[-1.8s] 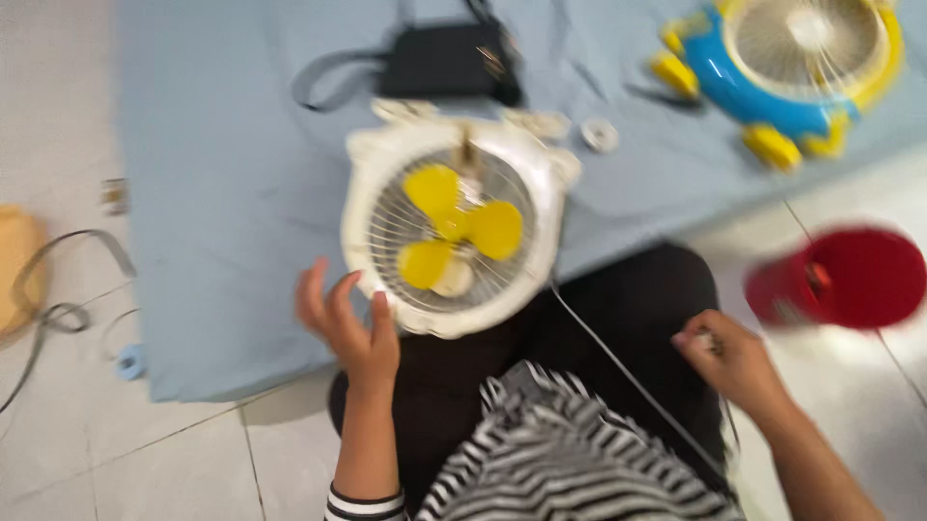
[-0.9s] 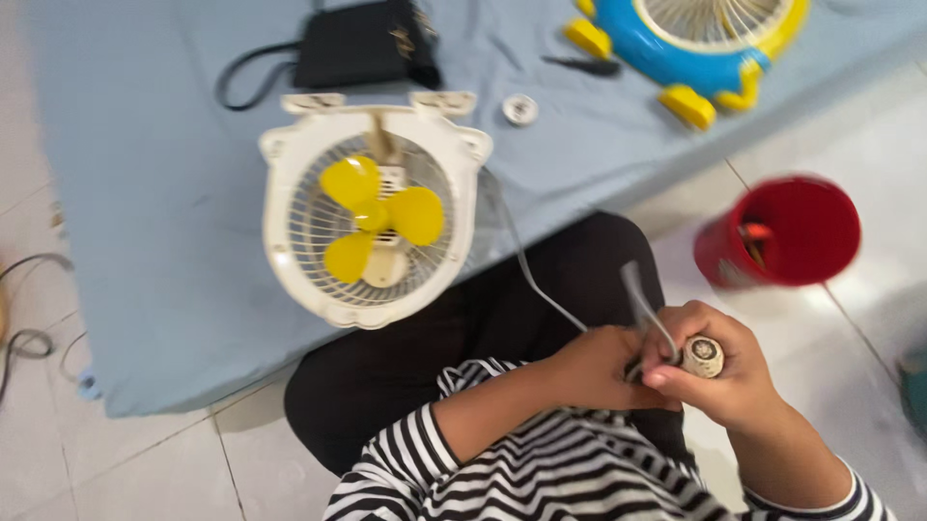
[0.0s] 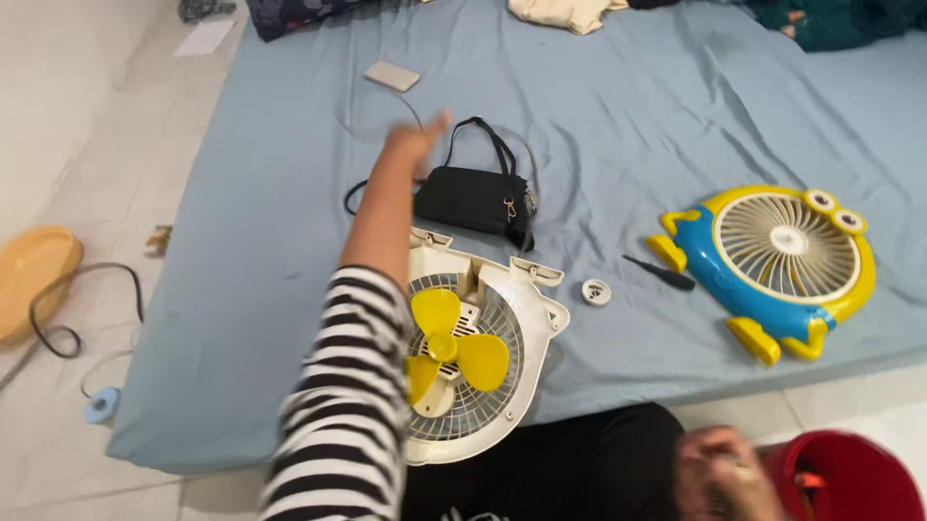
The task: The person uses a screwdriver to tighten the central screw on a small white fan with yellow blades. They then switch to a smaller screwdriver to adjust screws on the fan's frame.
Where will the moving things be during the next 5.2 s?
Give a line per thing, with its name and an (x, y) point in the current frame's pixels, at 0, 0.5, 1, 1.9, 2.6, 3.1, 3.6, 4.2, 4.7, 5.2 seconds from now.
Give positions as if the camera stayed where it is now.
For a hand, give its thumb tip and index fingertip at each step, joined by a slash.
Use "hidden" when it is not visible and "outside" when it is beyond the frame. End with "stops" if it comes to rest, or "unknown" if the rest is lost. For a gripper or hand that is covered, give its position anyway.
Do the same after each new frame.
white fan with yellow blades: (446, 349) (474, 316) (483, 311) (452, 287) (461, 274) (460, 273) (460, 274) (454, 280) stops
gray power cord with plug: (408, 107) (275, 158) stops
large screwdriver with stars-and-stripes handle: (731, 475) (565, 407) (625, 373) (585, 313) (464, 272) (464, 271) (455, 274) (439, 275) (452, 280) (447, 278)
left hand: (456, 111)/(413, 138) (428, 219)/(430, 224) (365, 342)/(386, 346) (447, 343)/(451, 307) (436, 316)/(443, 288) (435, 318)/(442, 290) (433, 317)/(443, 292) (438, 319)/(447, 297) stops
right hand: (713, 456)/(691, 428) (540, 395)/(538, 388) (598, 370)/(595, 330) (556, 345)/(611, 310) (457, 306)/(486, 267) (458, 305)/(483, 265) (473, 289)/(452, 267) (444, 295)/(452, 264) (446, 295)/(459, 268) (428, 294)/(448, 271)

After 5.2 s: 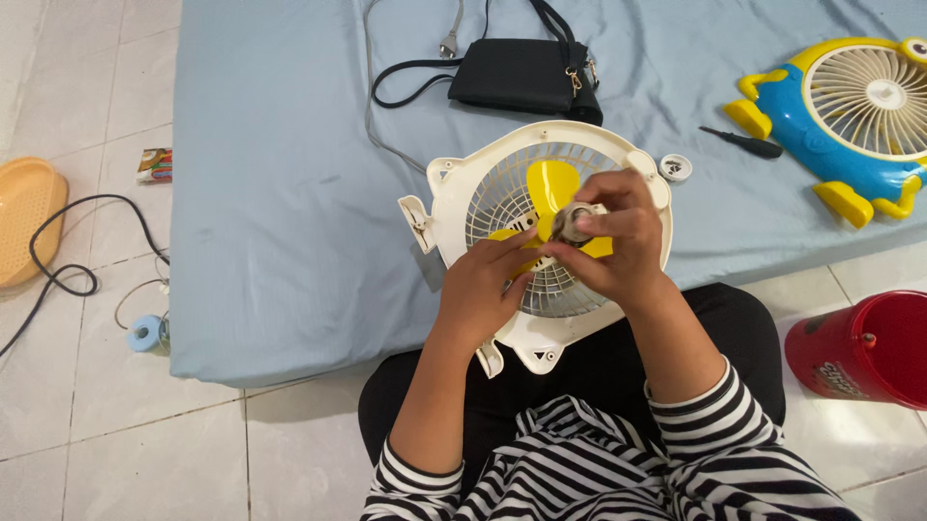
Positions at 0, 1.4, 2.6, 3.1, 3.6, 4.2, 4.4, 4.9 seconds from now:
large screwdriver with stars-and-stripes handle: (574, 224) (565, 234) (565, 233) (574, 226) (574, 233) (567, 244) stops
right hand: (541, 245)/(584, 215) (550, 251)/(553, 235) (578, 261)/(557, 239) (590, 253)/(576, 228) (588, 251)/(574, 231) (551, 266)/(562, 242) (576, 270)/(569, 245) (576, 263)/(573, 239)

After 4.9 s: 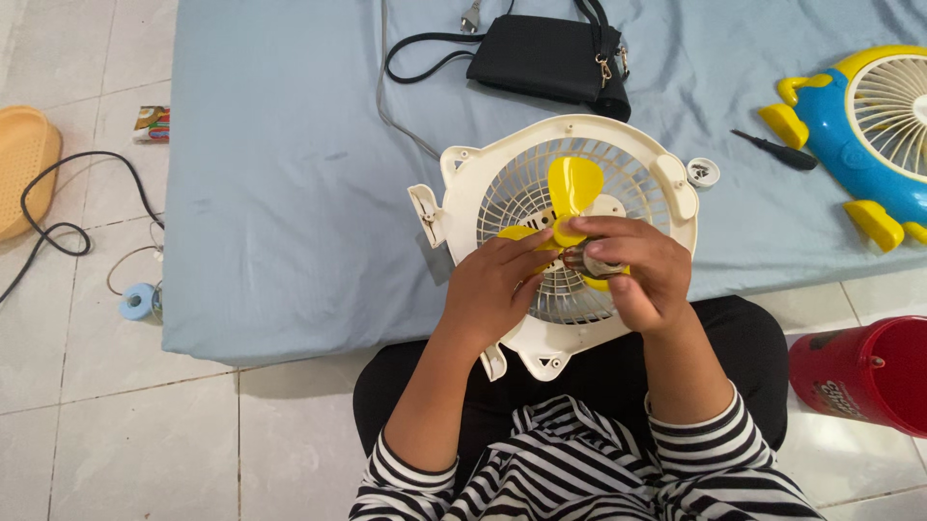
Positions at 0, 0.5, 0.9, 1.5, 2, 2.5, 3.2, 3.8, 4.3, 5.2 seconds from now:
right hand: (597, 275)/(597, 250) (602, 285)/(603, 256) (585, 280)/(600, 252) (586, 276)/(614, 248) (569, 278)/(593, 262) (561, 277)/(579, 262) (597, 274)/(588, 244) (573, 286)/(602, 249) (592, 285)/(611, 246) (593, 289)/(606, 256)

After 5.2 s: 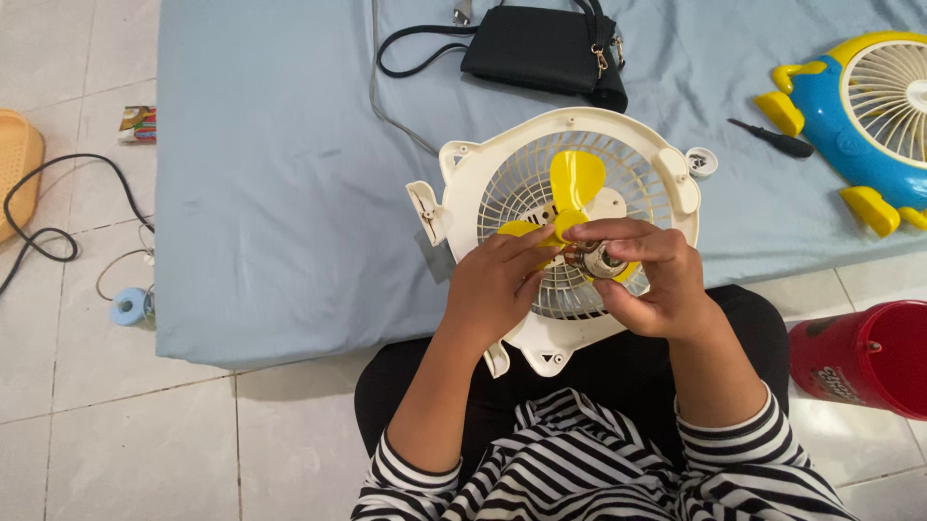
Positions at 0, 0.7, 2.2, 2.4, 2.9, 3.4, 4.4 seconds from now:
right hand: (595, 278)/(610, 245) (589, 273)/(613, 242) (580, 286)/(606, 250) (579, 278)/(619, 247) (585, 287)/(622, 263) (560, 267)/(579, 278) (570, 296)/(592, 281)

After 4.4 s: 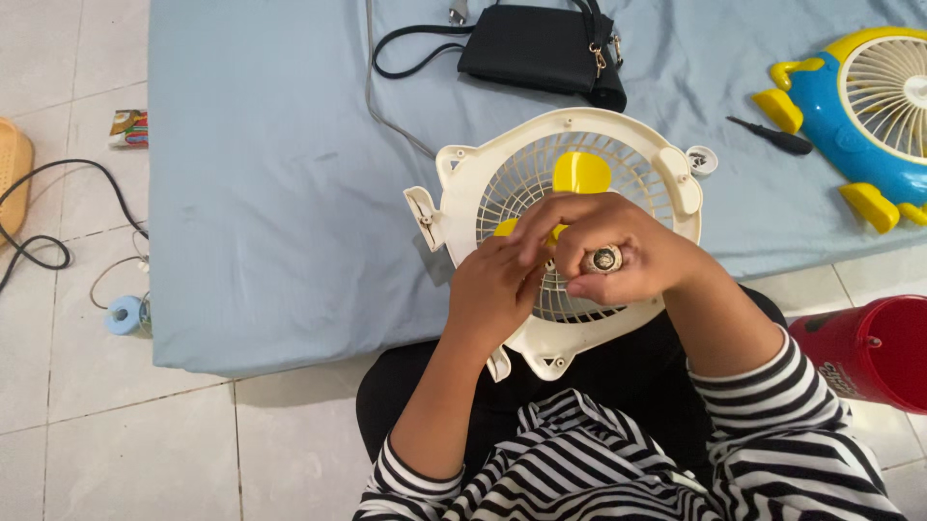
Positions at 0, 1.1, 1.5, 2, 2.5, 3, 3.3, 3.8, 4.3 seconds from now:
large screwdriver with stars-and-stripes handle: (600, 260) (616, 272) (600, 268) (602, 270) (601, 279) (602, 277) (594, 266) (597, 282) (600, 286)
right hand: (570, 294)/(591, 278) (581, 256)/(582, 268) (575, 280)/(583, 276) (568, 275)/(580, 284) (574, 268)/(574, 278) (566, 263)/(572, 260) (574, 312)/(576, 283) (562, 295)/(577, 298) (568, 276)/(572, 288)

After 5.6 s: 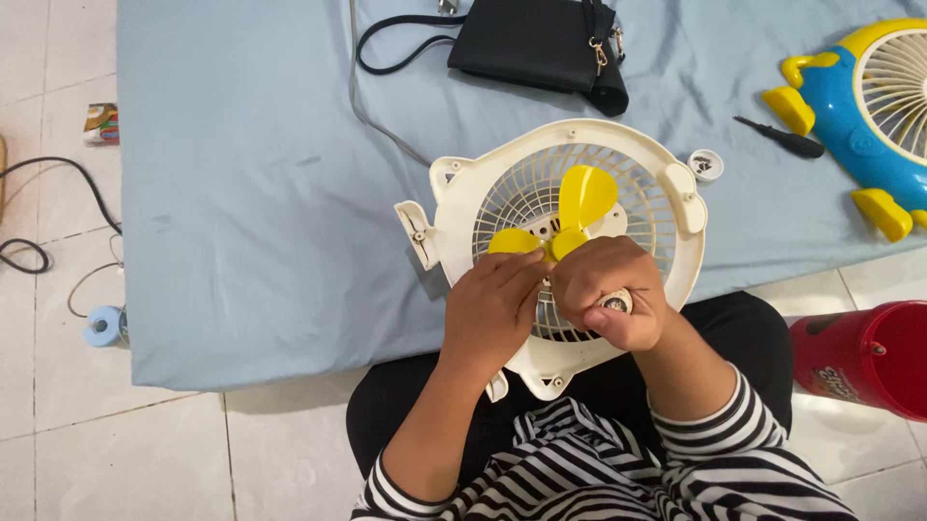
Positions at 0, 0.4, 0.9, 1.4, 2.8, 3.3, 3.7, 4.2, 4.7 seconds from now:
white fan with yellow blades: (568, 246) (567, 247) (567, 261) (565, 257) (555, 261) (527, 267) (536, 263) (531, 271) (531, 271)
large screwdriver with stars-and-stripes handle: (611, 301) (614, 308) (624, 340) (605, 339) (830, 301) (841, 174) (736, 165) (763, 175) (763, 175)
small black screwdriver: (784, 139) (784, 139) (784, 139) (784, 139) (784, 139) (784, 139) (784, 139) (806, 147) (814, 147)
left hand: (538, 284)/(546, 264) (537, 285)/(545, 265) (538, 301)/(547, 283) (538, 302)/(544, 280) (558, 332)/(560, 287) (543, 319)/(536, 283) (630, 304)/(628, 268) (677, 175)/(677, 178) (654, 187)/(653, 188)
right hand: (592, 319)/(592, 322) (587, 308)/(584, 313) (606, 311)/(592, 308) (561, 332)/(600, 291) (894, 320)/(861, 292) (890, 188)/(915, 196) (722, 189)/(765, 198) (763, 171)/(780, 166) (779, 161)/(799, 160)

